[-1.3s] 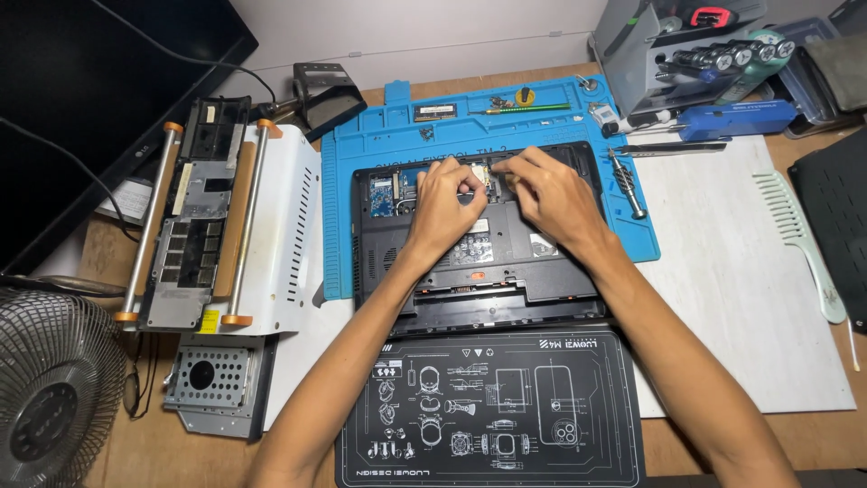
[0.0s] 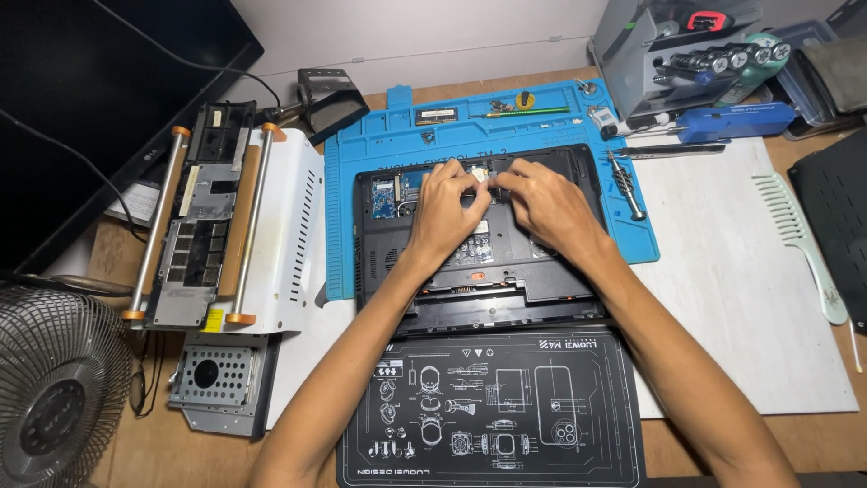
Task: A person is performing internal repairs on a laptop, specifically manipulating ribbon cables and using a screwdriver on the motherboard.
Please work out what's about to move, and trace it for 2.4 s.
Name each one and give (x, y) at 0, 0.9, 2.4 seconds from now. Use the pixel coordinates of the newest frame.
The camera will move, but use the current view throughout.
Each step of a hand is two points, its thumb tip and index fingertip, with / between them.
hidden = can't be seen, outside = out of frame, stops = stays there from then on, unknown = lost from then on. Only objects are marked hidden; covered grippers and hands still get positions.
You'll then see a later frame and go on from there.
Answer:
left hand: (484, 188)/(478, 200) (477, 187)/(470, 200) (473, 206)/(475, 194)
right hand: (516, 186)/(497, 194) (503, 191)/(492, 195) (489, 207)/(474, 187)

